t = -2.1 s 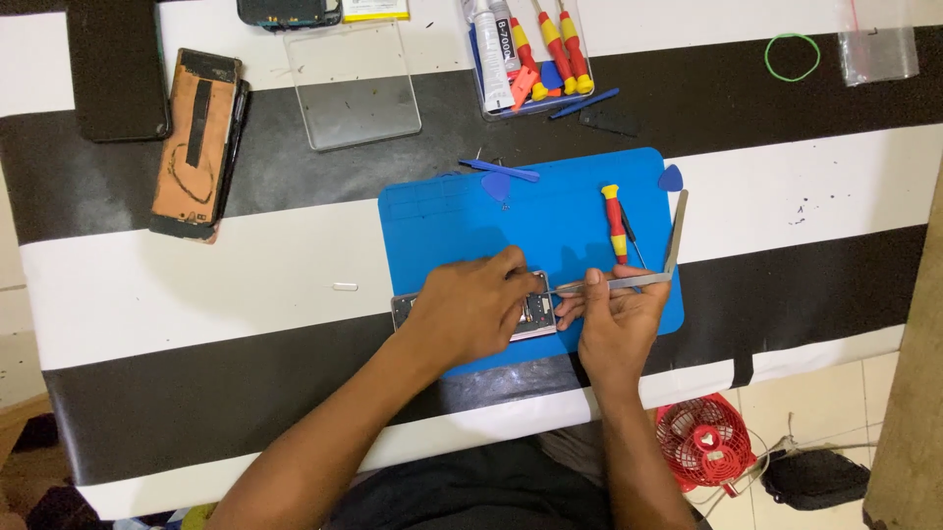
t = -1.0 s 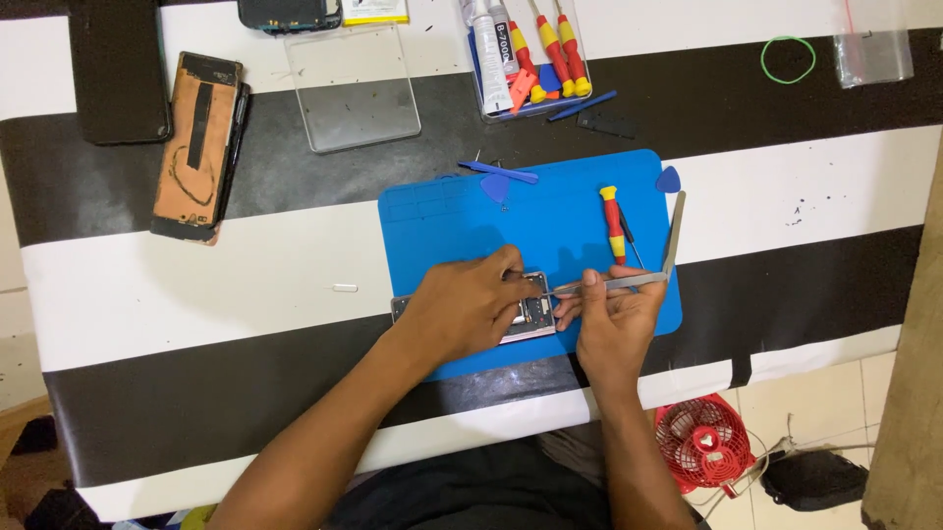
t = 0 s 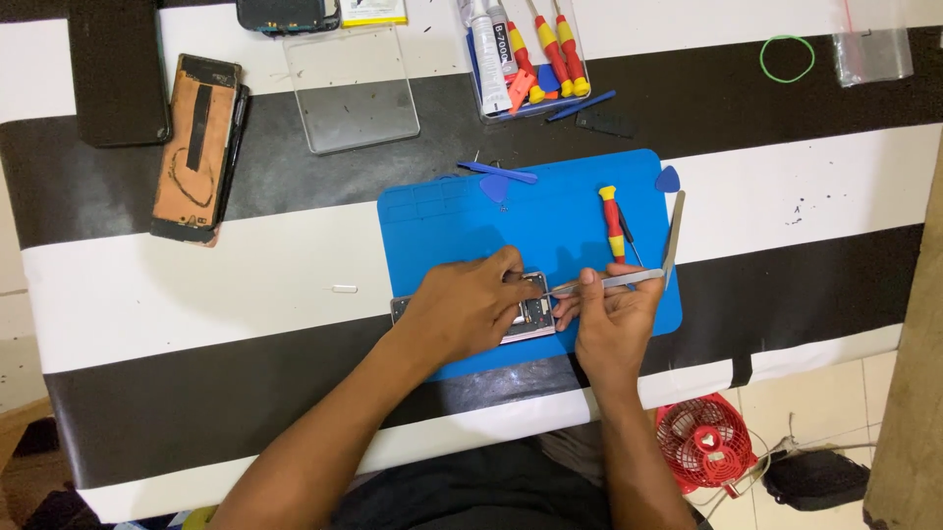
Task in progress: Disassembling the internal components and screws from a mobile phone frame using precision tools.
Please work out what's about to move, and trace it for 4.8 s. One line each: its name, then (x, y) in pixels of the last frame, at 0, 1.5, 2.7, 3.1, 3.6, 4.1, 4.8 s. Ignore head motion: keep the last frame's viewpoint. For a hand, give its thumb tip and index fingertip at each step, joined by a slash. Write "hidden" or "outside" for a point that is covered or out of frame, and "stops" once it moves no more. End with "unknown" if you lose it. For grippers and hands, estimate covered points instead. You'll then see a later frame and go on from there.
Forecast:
silver metal tweezers: (609, 283) (610, 283) (615, 284) (631, 223) (554, 232) stops
red and yellow precision screwdriver: (613, 228) (613, 228) (613, 228) (613, 228) (613, 228) (612, 221) (647, 274)
right hand: (593, 271)/(609, 266) (594, 271)/(611, 267) (607, 269)/(617, 265) (602, 223)/(624, 216) (660, 229)/(667, 226) (607, 228)/(624, 196) (628, 283)/(695, 243)

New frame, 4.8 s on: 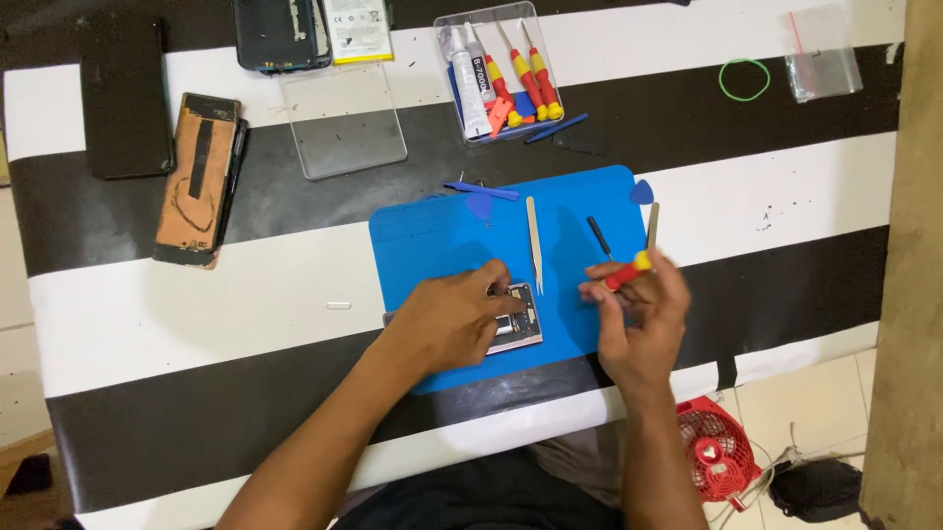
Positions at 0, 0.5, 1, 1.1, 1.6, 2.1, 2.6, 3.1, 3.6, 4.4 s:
red and yellow precision screwdriver: (617, 277) (595, 265) (592, 266) (592, 266) (586, 277) (568, 298) (570, 288) (567, 292) (563, 290) (558, 295)
left hand: (488, 319)/(515, 315) (485, 318)/(515, 312) (484, 319)/(515, 311) (484, 321)/(512, 313) (483, 316)/(510, 312) (455, 272)/(490, 267) (433, 238)/(457, 240) stops
right hand: (604, 288)/(661, 245) (580, 274)/(648, 238) (576, 273)/(643, 239) (579, 274)/(645, 241) (569, 286)/(631, 251) (546, 304)/(602, 291) (549, 299)/(607, 275) (546, 308)/(599, 283) (569, 300)/(595, 278) (562, 302)/(587, 286)

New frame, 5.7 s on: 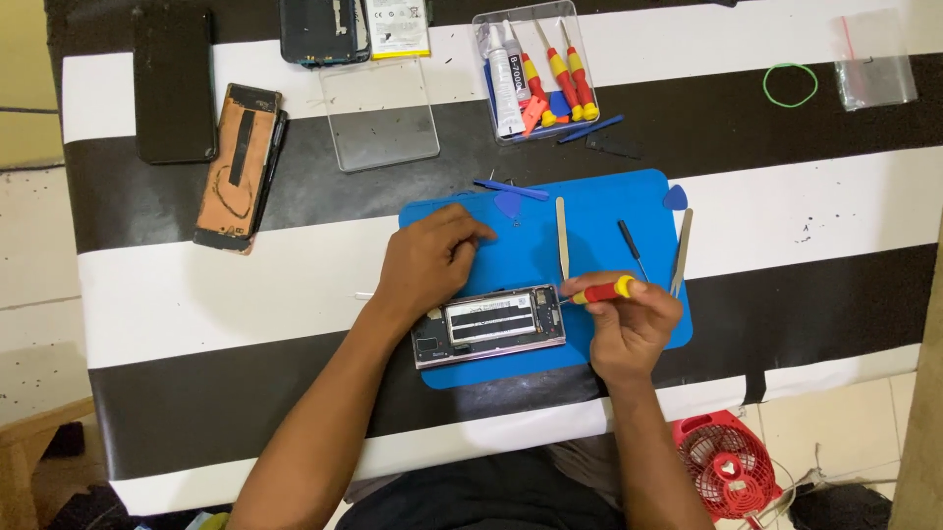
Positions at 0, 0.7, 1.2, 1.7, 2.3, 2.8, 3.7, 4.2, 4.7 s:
red and yellow precision screwdriver: (597, 293) (591, 290) (600, 284) (617, 274) (646, 256) (613, 250) (615, 254) (647, 284) (639, 288)
left hand: (469, 237)/(492, 236) (469, 239)/(491, 237) (469, 239)/(491, 237) (482, 263)/(503, 250) (520, 287)/(524, 283) (530, 286)/(522, 284) (533, 290)/(521, 290) (532, 285)/(518, 291) (534, 284)/(525, 283)
right hand: (601, 302)/(630, 285) (588, 300)/(619, 273) (593, 296)/(632, 263) (588, 277)/(661, 252) (615, 263)/(701, 219) (589, 256)/(655, 214) (590, 258)/(658, 222) (622, 286)/(708, 256) (609, 287)/(696, 264)

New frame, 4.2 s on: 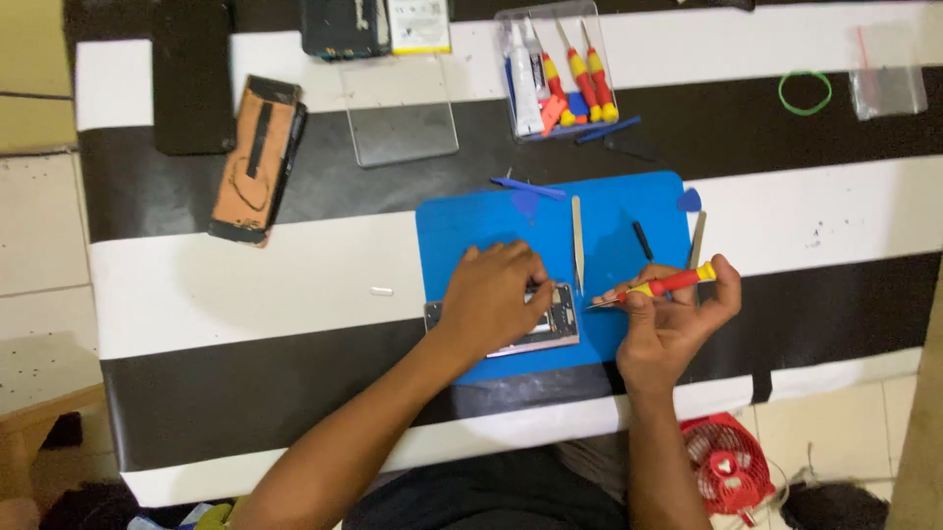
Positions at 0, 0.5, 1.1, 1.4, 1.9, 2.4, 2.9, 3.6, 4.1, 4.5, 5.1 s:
silver metal tweezers: (578, 244) (578, 244) (578, 244) (582, 240) (590, 233) (618, 221) (598, 219) (589, 220) (619, 301) (624, 334) (628, 338)
red and yellow precision screwdriver: (663, 286) (655, 289) (647, 254) (520, 211) (468, 193) (446, 198) (453, 198) (457, 199) (480, 220) (529, 273) (539, 287)
left hand: (549, 285)/(534, 290) (551, 284)/(541, 282) (532, 251)/(533, 239) (514, 235)/(517, 243) (499, 221)/(499, 216) (487, 217)/(469, 185) (489, 218)/(474, 191) (488, 219)/(475, 191) (512, 247)/(504, 213) (547, 302)/(546, 275) (557, 315)/(558, 296)
right hand: (638, 287)/(725, 260) (626, 288)/(713, 267) (612, 268)/(706, 217) (559, 224)/(632, 154) (584, 260)/(614, 223) (597, 232)/(612, 217) (569, 209)/(585, 219) (567, 209)/(579, 220) (587, 295)/(609, 308) (586, 326)/(605, 335) (592, 331)/(614, 341)

